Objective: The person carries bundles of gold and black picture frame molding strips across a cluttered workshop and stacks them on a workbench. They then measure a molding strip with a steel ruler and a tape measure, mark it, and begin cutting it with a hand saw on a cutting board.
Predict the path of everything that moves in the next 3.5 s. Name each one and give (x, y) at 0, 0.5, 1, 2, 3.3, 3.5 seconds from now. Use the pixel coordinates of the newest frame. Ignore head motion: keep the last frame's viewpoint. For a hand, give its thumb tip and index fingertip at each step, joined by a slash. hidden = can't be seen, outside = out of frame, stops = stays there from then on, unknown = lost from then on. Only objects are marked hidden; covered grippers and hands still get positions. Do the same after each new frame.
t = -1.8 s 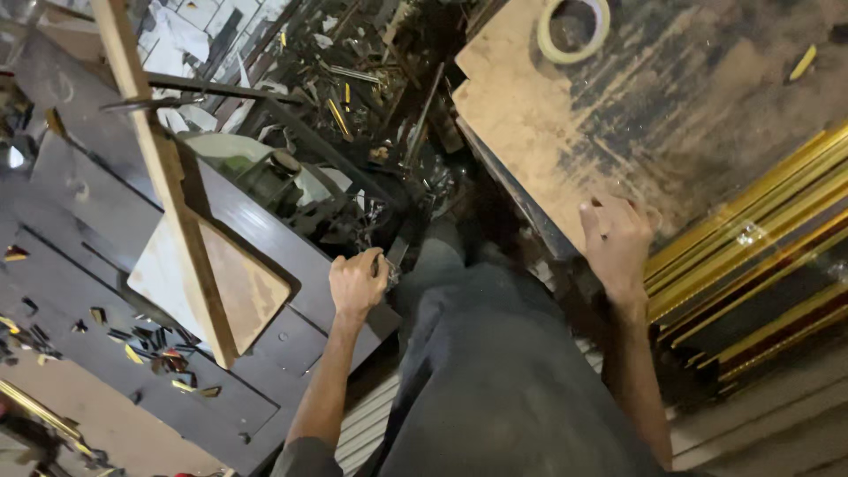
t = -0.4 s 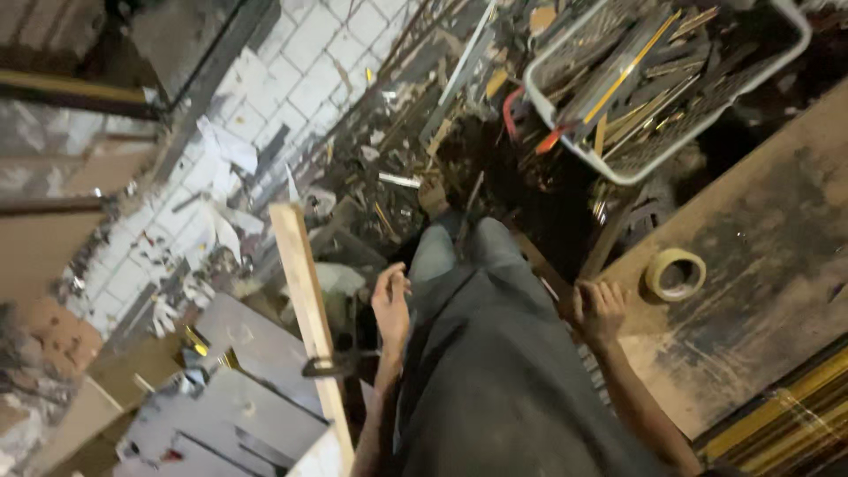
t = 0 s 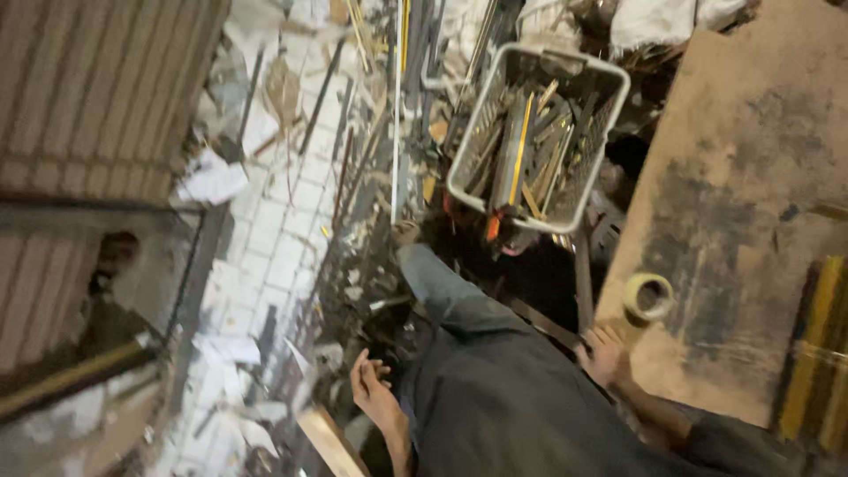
left hand: (365, 361)/(367, 350) (263, 191)/(266, 184) outside outside outside outside
right hand: (578, 344)/(585, 335) (470, 243)/(474, 242) (418, 47)/(422, 56) outside outside outside

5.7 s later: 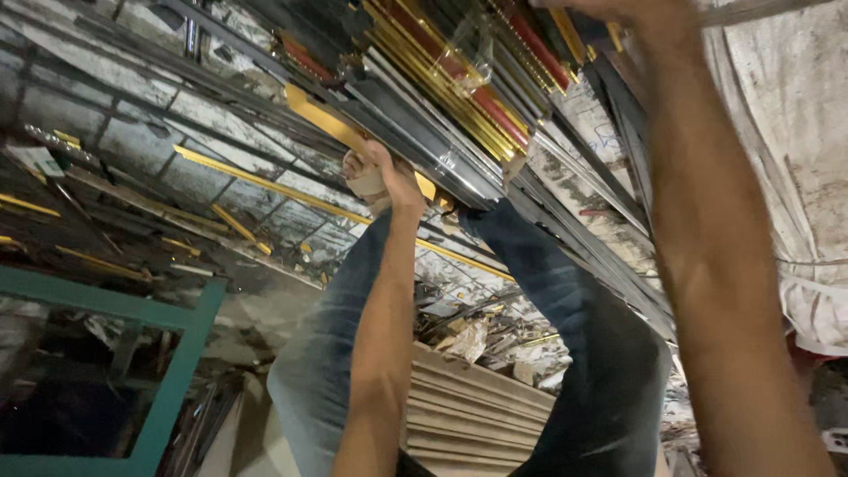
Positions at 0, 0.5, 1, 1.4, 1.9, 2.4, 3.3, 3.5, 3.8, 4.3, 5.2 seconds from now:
wide bundle of black and gold molding strips: hidden (478, 70) (474, 118) (474, 118) (474, 118) (474, 118) (499, 115) (487, 122) (520, 175) (581, 332) outside
bundle of red and gold molding strips: (457, 80) hidden hidden hidden hidden hidden (438, 116) (431, 135) (432, 175) (477, 280) outside
bundle of black and silver molding strips: (424, 139) (424, 139) (424, 139) (424, 139) (424, 139) (424, 139) (385, 167) (375, 170) (377, 230) (418, 368) outside
bundle of gold molding strips: hidden hidden hidden hidden hidden hidden hidden hidden (329, 205) (346, 294) outside
left hand: (355, 124)/(359, 114) (337, 122)/(359, 105) (359, 115)/(383, 99) (350, 119)/(379, 102) (361, 132)/(391, 113) (383, 144)/(366, 127) (394, 174)/(370, 141) (382, 169)/(360, 132) (372, 191)/(372, 177) (380, 323)/(352, 280) outside

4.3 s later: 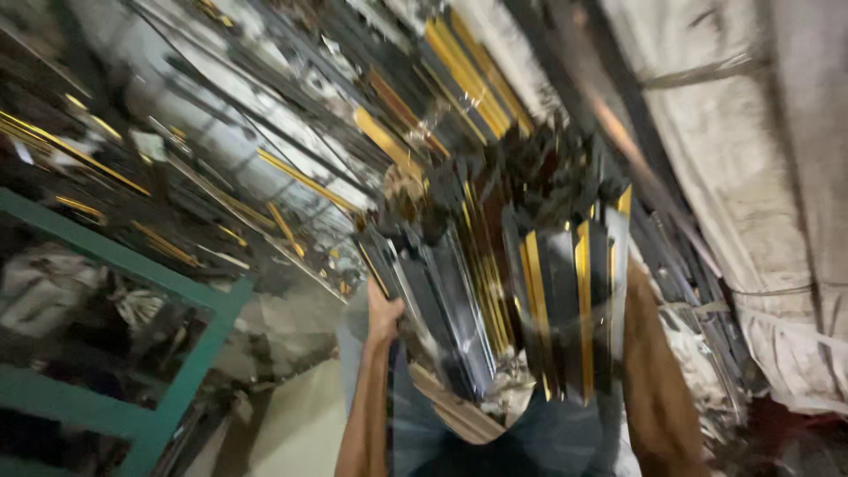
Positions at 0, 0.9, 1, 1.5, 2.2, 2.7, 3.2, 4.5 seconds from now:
wide bundle of black and gold molding strips: (570, 291) outside outside outside outside outside outside outside
bundle of red and gold molding strips: (488, 265) outside outside outside outside outside outside outside
bundle of black and silver molding strips: (444, 305) outside outside outside outside outside outside outside
bundle of gold molding strips: (382, 265) outside outside outside outside outside outside outside
left hand: (408, 290)/(387, 257) outside/(460, 404) outside/(454, 429) outside outside outside outside outside

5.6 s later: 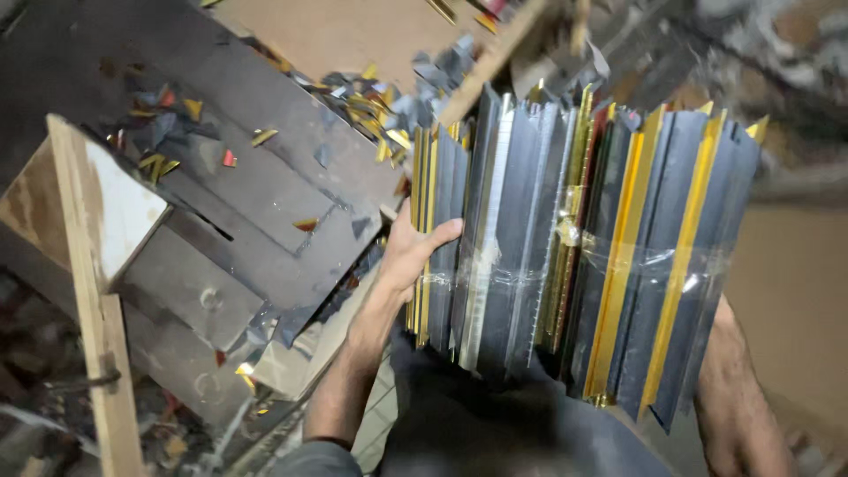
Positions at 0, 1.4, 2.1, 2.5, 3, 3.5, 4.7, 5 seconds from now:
wide bundle of black and gold molding strips: (669, 265) outside outside outside outside stops
bundle of red and gold molding strips: (579, 238) (351, 32) (342, 18) (333, 8) outside stops
bundle of black and silver molding strips: (510, 238) (333, 53) (325, 40) (319, 35) (312, 19) stops
bundle of gold molding strips: (435, 232) (301, 74) (294, 70) (281, 77) (290, 78) (299, 97) (299, 84) (297, 88)
piece of clear tape: (437, 278) hidden hidden hidden hidden hidden (335, 106) hidden
left hand: (462, 227)/(444, 193) (338, 75)/(271, 101) (337, 95)/(317, 122) (340, 118)/(278, 148) (345, 111)/(288, 145) (359, 109)/(297, 137) (367, 101)/(308, 126) (369, 111)/(307, 137)

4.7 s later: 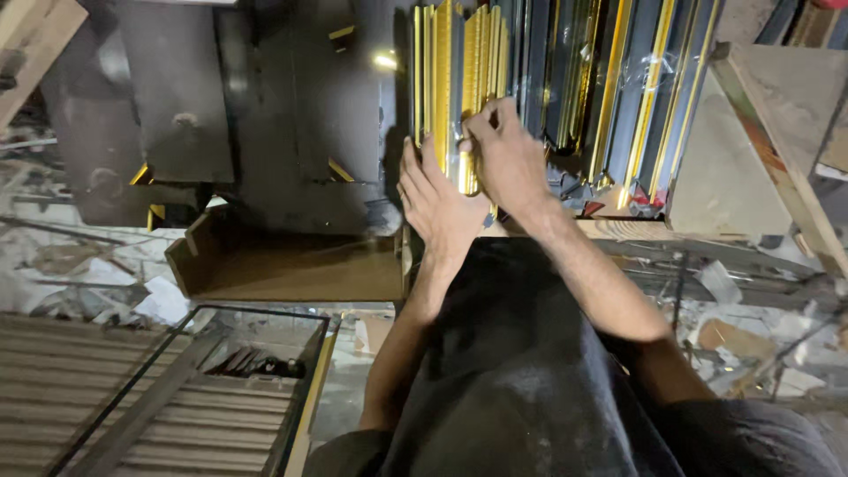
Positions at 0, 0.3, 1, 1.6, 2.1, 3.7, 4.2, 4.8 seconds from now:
bundle of gold molding strips: (460, 99) (450, 102) (452, 99) (466, 86) (479, 120) stops
red utility knife: outside outside outside outside outside hidden hidden (796, 163)
piece of clear tape: (461, 133) hidden hidden hidden (570, 42) (566, 231) (302, 417) hidden
left hand: (484, 167)/(424, 137) (476, 171)/(413, 140) (486, 169)/(423, 135) (498, 159)/(434, 124) (506, 164)/(447, 102) (513, 239)/(518, 226) (309, 417)/(300, 425) (294, 364)/(255, 369)
right hand: (476, 142)/(469, 123) (460, 145)/(458, 117) (469, 132)/(463, 121) (493, 122)/(487, 112) (565, 98)/(550, 82) (631, 177)/(600, 236) (801, 19)/(787, 21) (751, 188)/(774, 136)

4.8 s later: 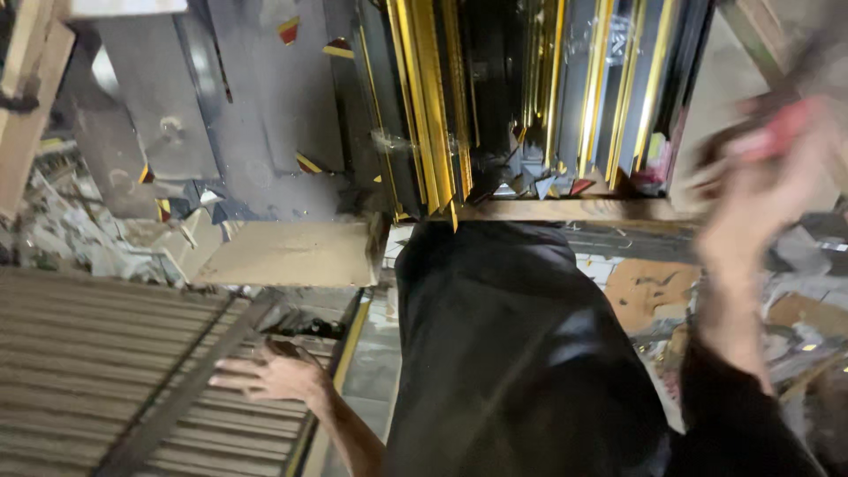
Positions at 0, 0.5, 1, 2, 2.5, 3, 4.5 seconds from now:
bundle of gold molding strips: (417, 106) (417, 106) (411, 123) (386, 109) (383, 98) (373, 96) (381, 83)
red utility knife: (768, 133) (470, 179) (457, 185) (468, 176) (513, 153) (789, 32) outside
left hand: (288, 333)/(256, 336) (401, 150)/(366, 96) (425, 91)/(372, 30) (351, 87)/(301, 32) (333, 84)/(285, 55) (312, 85)/(269, 69) (342, 74)/(289, 60)
right hand: (721, 162)/(750, 99) (482, 210)/(489, 167) (450, 213)/(461, 170) (467, 207)/(478, 168) (504, 196)/(525, 145) (765, 38)/(803, 7) (428, 50)/(500, 5)

